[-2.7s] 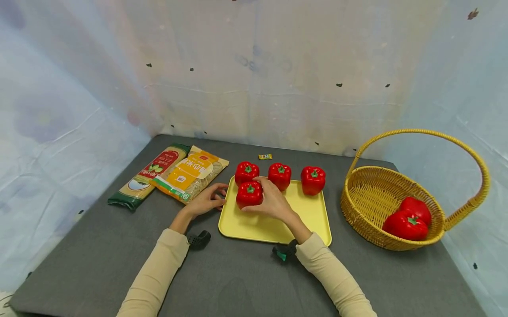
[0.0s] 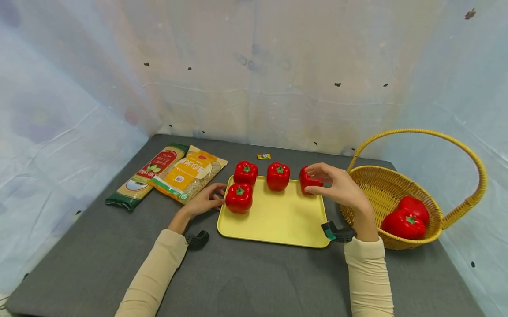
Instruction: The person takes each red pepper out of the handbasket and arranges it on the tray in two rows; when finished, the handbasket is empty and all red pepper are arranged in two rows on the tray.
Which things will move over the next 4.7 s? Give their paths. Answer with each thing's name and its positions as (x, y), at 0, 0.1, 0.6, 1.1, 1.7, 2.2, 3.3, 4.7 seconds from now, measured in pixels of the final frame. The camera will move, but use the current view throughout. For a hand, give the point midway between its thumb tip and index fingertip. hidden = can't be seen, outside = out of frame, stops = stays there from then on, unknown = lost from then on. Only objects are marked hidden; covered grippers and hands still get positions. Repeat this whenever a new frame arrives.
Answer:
red bell pepper: (414, 209) (414, 209) (414, 209) (414, 209) (413, 209) (401, 206) (391, 193) (383, 170)
right hand: (303, 181) (315, 179) (364, 178) (389, 181) (401, 186) (393, 187) (388, 185) (389, 166)

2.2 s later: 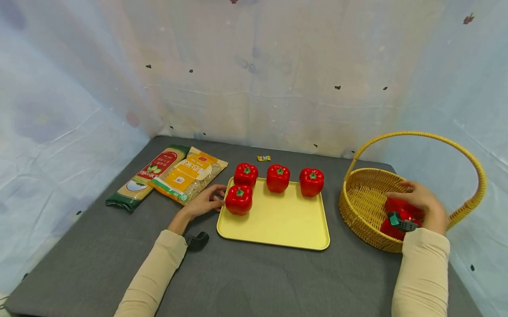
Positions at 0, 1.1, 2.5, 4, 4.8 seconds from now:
red bell pepper: (401, 208) (390, 195) (382, 172) (282, 192) (274, 198)
right hand: (393, 189) (388, 187) (388, 168) (276, 190) (269, 197)

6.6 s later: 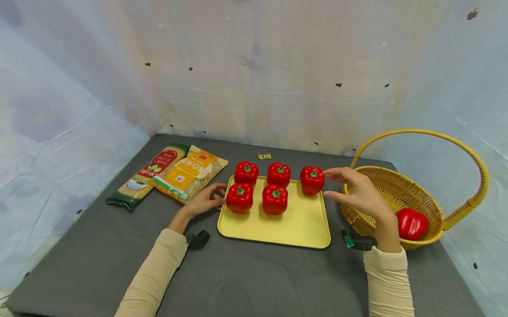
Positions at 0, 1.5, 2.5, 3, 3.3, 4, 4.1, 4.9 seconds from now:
red bell pepper: (410, 225) (410, 225) (400, 223) (397, 215) (395, 200) (382, 183) (375, 184) (327, 195)
right hand: (323, 186) (398, 194) (387, 207) (390, 199) (392, 189) (378, 178) (371, 176) (321, 192)

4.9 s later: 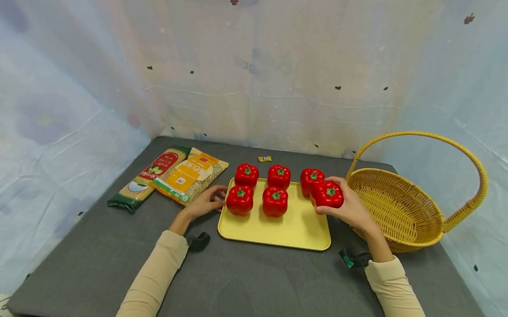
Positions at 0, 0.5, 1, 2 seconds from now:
red bell pepper: (327, 195) (320, 202) (315, 205) (316, 206)
right hand: (321, 194) (314, 198) (309, 200) (311, 203)

